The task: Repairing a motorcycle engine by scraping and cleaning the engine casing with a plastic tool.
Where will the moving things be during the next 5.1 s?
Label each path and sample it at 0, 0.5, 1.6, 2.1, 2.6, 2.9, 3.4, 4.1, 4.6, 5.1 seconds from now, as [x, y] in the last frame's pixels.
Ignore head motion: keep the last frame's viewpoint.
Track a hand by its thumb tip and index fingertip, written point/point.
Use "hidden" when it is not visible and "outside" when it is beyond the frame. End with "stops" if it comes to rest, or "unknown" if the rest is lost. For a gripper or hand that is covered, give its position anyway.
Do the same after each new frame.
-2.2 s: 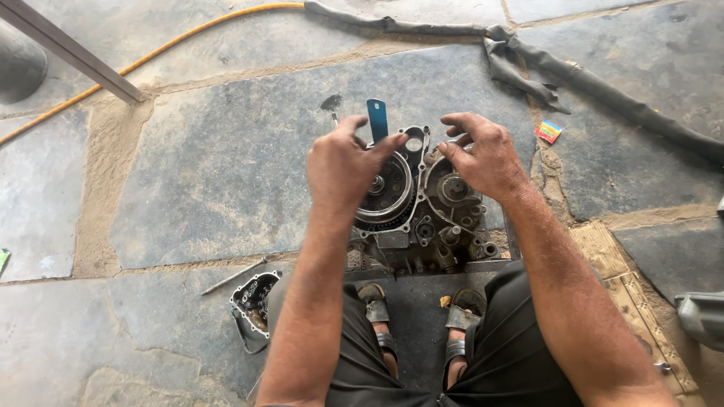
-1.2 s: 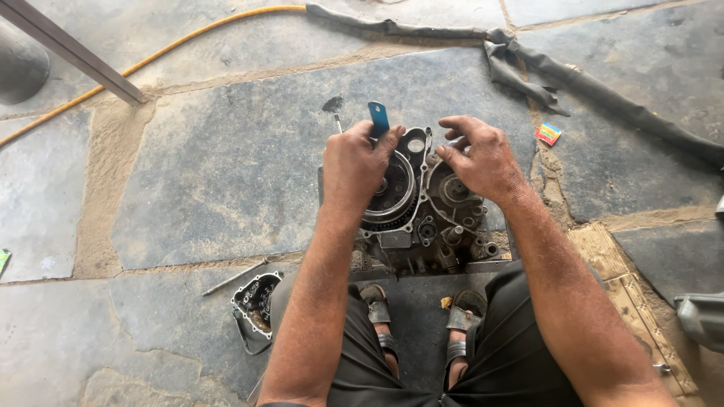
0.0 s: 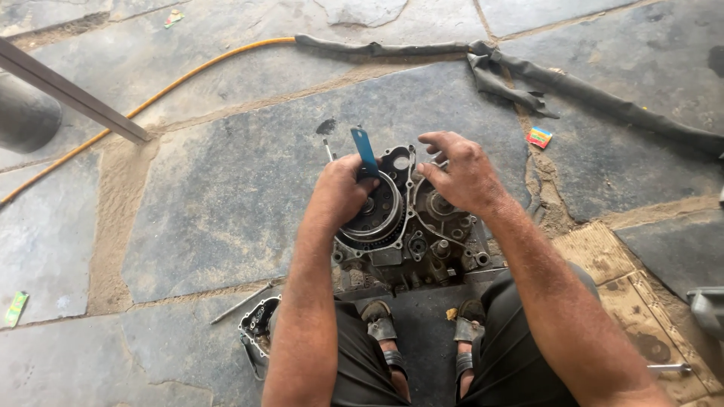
blue flat scraper blade: [364, 150] [362, 151] [351, 174] [351, 174] [350, 182] [347, 186] [345, 151] [358, 175] [348, 209] [346, 215]
left hand: [378, 180]/[379, 162] [373, 180]/[370, 152] [339, 209]/[334, 149] [298, 163]/[288, 136] [333, 174]/[337, 163] [334, 183]/[336, 184] [325, 186]/[307, 129] [357, 167]/[346, 173] [330, 212]/[351, 204] [248, 189]/[284, 161]
right hand: [420, 168]/[423, 138] [415, 170]/[417, 140] [420, 167]/[423, 138] [419, 166]/[423, 138] [424, 163]/[426, 135] [424, 163]/[426, 134] [425, 163]/[427, 134] [424, 164]/[425, 136] [375, 199]/[354, 192] [389, 194]/[365, 167]

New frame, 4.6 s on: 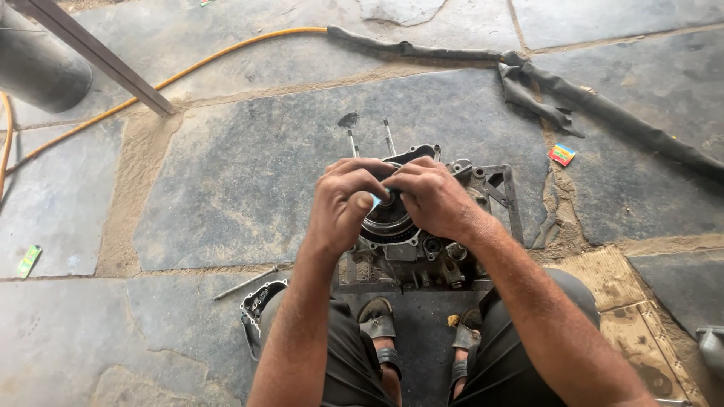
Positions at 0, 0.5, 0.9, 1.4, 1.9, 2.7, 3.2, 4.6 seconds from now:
blue flat scraper blade: [377, 199] [374, 206] [374, 206] [376, 202] [394, 140] [394, 140] [394, 140] [376, 197]
left hand: [368, 195]/[383, 193] [288, 165]/[321, 144] [329, 167]/[319, 159] [374, 211]/[331, 153] [370, 222]/[323, 157] [370, 232]/[321, 155] [375, 175]/[342, 116] [369, 214]/[323, 147]
right hand: [404, 193]/[385, 184] [419, 190]/[399, 160] [427, 185]/[411, 157] [441, 178]/[425, 147] [443, 177]/[427, 146] [445, 169]/[427, 145] [425, 175]/[405, 141] [462, 167]/[454, 127]

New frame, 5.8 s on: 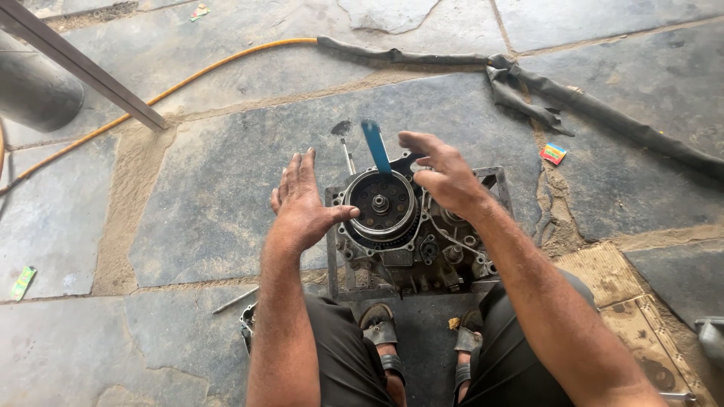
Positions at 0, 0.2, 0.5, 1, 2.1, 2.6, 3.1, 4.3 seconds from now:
blue flat scraper blade: [376, 147] [373, 148] [365, 198] [367, 209] [368, 207] [368, 211] [398, 139] [384, 162]
left hand: [358, 215]/[306, 151] [357, 214]/[306, 151] [347, 203]/[307, 152] [341, 201]/[303, 152] [358, 223]/[315, 162] [363, 236]/[319, 164] [343, 219]/[302, 165] [387, 163]/[391, 132]
right hand: [424, 176]/[405, 134] [410, 186]/[380, 150] [414, 199]/[370, 187] [447, 167]/[424, 136] [440, 165]/[436, 131] [438, 167]/[436, 131] stops

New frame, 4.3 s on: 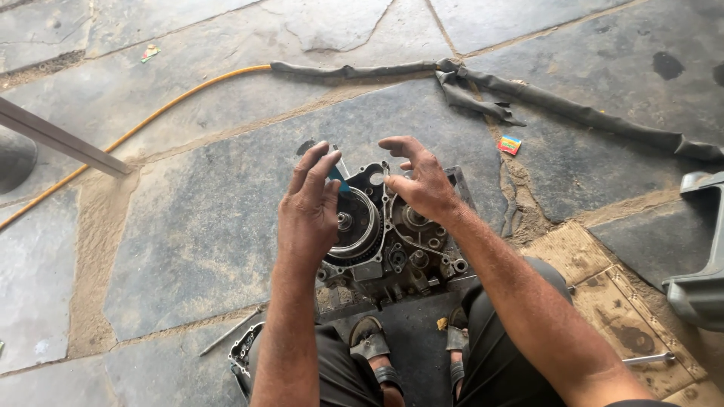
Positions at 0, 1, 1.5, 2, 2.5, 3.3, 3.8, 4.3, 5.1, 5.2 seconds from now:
blue flat scraper blade: [338, 180] [330, 168] [334, 169] [324, 213] [332, 167] [332, 167] [326, 209] [328, 177] [316, 225] [309, 227]
left hand: [339, 181]/[336, 152] [354, 162]/[340, 161] [219, 178]/[215, 164] [166, 202]/[185, 175] [201, 184]/[219, 177] [205, 187]/[226, 173] [192, 192]/[214, 174] [184, 197]/[208, 176] [200, 187]/[228, 170] [200, 188]/[229, 169]
right hand: [388, 181]/[383, 144] [384, 182]/[384, 145] [385, 202]/[349, 168] [388, 188]/[353, 178] [403, 160]/[393, 139] [375, 195]/[349, 157] [383, 189]/[355, 165] [420, 152]/[410, 123] [369, 212]/[329, 218] [369, 209]/[328, 209]

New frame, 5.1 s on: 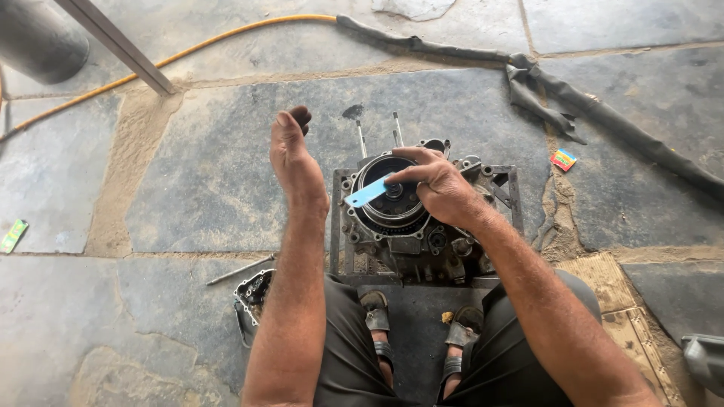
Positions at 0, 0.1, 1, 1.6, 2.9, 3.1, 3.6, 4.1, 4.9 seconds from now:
blue flat scraper blade: [371, 191] [363, 191] [379, 189] [378, 187] [372, 153] [373, 149] [401, 179] [399, 158] [377, 193]
left hand: [281, 119]/[304, 111] [281, 119]/[305, 110] [356, 208]/[346, 195] [359, 186]/[367, 178] [350, 137]/[353, 135] [366, 140]/[365, 134] [416, 184]/[402, 146] [412, 155]/[394, 123] [324, 160]/[349, 151]
right hand: [429, 192]/[389, 186] [430, 189]/[390, 178] [438, 165]/[433, 134] [420, 194]/[404, 181] [462, 165]/[449, 131] [447, 178]/[429, 149] [453, 176]/[433, 149] [430, 183]/[410, 171] [429, 190]/[397, 187]

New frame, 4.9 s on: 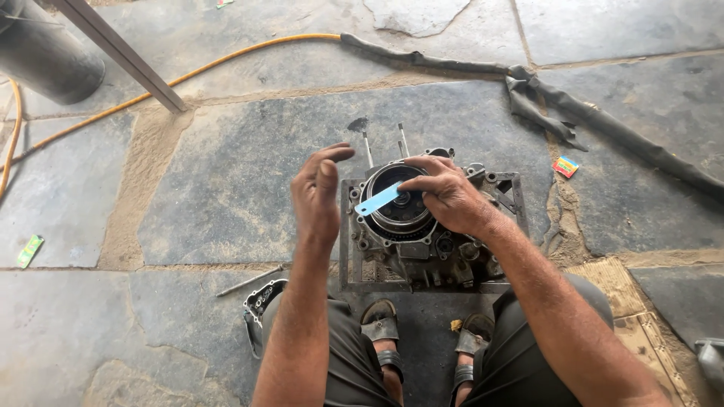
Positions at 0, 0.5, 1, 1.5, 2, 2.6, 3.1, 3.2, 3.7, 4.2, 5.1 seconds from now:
blue flat scraper blade: [380, 199] [384, 201] [385, 199] [386, 197] [388, 187] [403, 147] [402, 149] [404, 156] [381, 201] [383, 198] [388, 189]
left hand: [329, 165]/[352, 157] [311, 160]/[331, 154] [367, 210]/[318, 159] [372, 212]/[327, 165] [371, 201]/[328, 161] [358, 217]/[320, 175] [358, 211]/[326, 174] [356, 208]/[325, 173] [351, 204]/[323, 169] [372, 213]/[328, 166] [373, 199]/[329, 161]
right hand: [431, 195]/[400, 193] [450, 186]/[428, 163] [457, 179]/[444, 152] [459, 179]/[447, 151] [459, 179]/[447, 150] [459, 178]/[446, 149] [430, 191]/[405, 166] [429, 190]/[404, 171] [434, 197]/[404, 181] [455, 185]/[432, 165] [454, 184]/[435, 160]

